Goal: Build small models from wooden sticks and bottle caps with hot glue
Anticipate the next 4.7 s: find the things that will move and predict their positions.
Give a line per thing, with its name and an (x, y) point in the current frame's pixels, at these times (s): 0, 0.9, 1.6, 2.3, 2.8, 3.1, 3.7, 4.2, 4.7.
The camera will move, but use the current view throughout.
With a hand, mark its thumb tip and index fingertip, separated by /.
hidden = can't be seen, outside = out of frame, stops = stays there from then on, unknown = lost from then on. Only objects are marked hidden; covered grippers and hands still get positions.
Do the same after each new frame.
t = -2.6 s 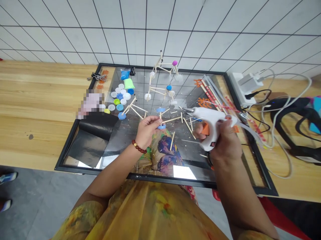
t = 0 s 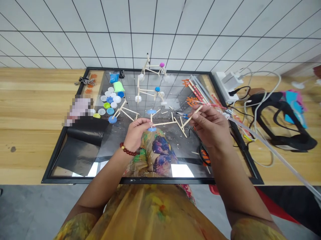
stick axle with two blue cap wheels: (151, 121) (154, 123) (156, 125) stops
single wooden stick: (192, 116) (177, 112) (167, 121) stops
left hand: (154, 123)/(150, 123) (157, 127)/(153, 127) (158, 128)/(155, 127) stops
right hand: (192, 114)/(196, 109) (181, 115)/(186, 113) (174, 120)/(177, 121) (172, 122)/(177, 121) (171, 121)/(175, 121) (171, 121)/(175, 121) (170, 122)/(175, 121) (171, 123)/(174, 118) (176, 120)/(176, 117)

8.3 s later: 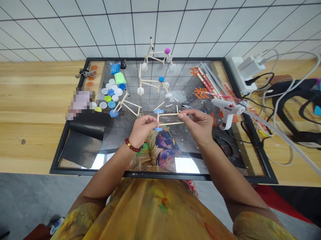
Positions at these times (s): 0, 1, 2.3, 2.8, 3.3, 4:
left hand: (161, 123)/(158, 123) (155, 123)/(157, 123) (166, 133)/(160, 128) (155, 123)/(158, 122) (147, 106)/(147, 110) (181, 153)/(176, 147)

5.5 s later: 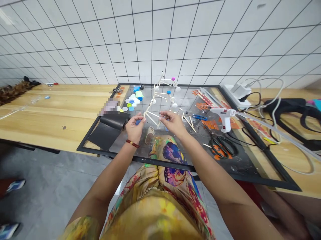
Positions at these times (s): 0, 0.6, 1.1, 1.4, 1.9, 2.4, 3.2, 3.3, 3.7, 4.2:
stick bicycle frame with one blue wheel: (150, 116) (149, 123) (149, 122) (149, 123) (147, 122) (145, 120) (146, 121) (146, 121) (146, 121) (145, 123)
left hand: (146, 119)/(142, 118) (152, 123)/(148, 113) (150, 117)/(147, 115) (149, 119)/(146, 113) (156, 134)/(156, 132) (157, 128)/(160, 127) (153, 124)/(153, 124) (153, 124)/(153, 124) (152, 128)/(149, 124) (153, 138)/(155, 133)
right hand: (158, 119)/(158, 115) (158, 125)/(157, 125) (158, 126)/(157, 119) (158, 126)/(157, 127) (159, 126)/(157, 127) (159, 125)/(156, 124) (160, 123)/(159, 123) (160, 123)/(159, 124) (160, 125)/(159, 127) (159, 126)/(158, 128)

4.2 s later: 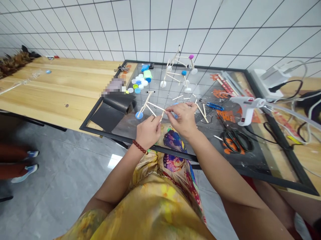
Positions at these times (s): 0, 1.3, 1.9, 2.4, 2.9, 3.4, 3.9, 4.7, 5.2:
left hand: (159, 124)/(161, 119) (162, 118)/(164, 114) (161, 118)/(165, 114) (161, 118)/(165, 117) (162, 119)/(165, 118) (163, 118)/(165, 118) (164, 117)/(166, 116) stops

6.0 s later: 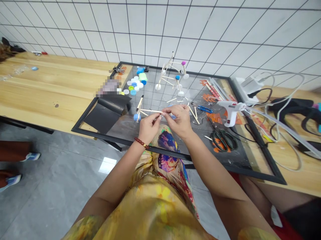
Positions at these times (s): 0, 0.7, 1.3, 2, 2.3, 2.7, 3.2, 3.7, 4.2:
stick bicycle frame with one blue wheel: (145, 112) (145, 112) (145, 112) (149, 112) (152, 103) (155, 88) (163, 99) (164, 102) (158, 110)
left hand: (160, 118)/(163, 114) (162, 116)/(164, 116) (155, 120)/(159, 118) (152, 104)/(148, 105) (154, 91)/(150, 94) (151, 71)/(152, 79) (164, 86)/(162, 92) (167, 87)/(167, 94) (160, 106)/(162, 99)
right hand: (162, 113)/(162, 114) (163, 114)/(161, 116) (163, 114)/(161, 116) (166, 111)/(164, 110) (195, 99)/(193, 99) (193, 107)/(191, 106) (175, 110)/(176, 104) (174, 110)/(173, 112) (166, 121)/(167, 124)

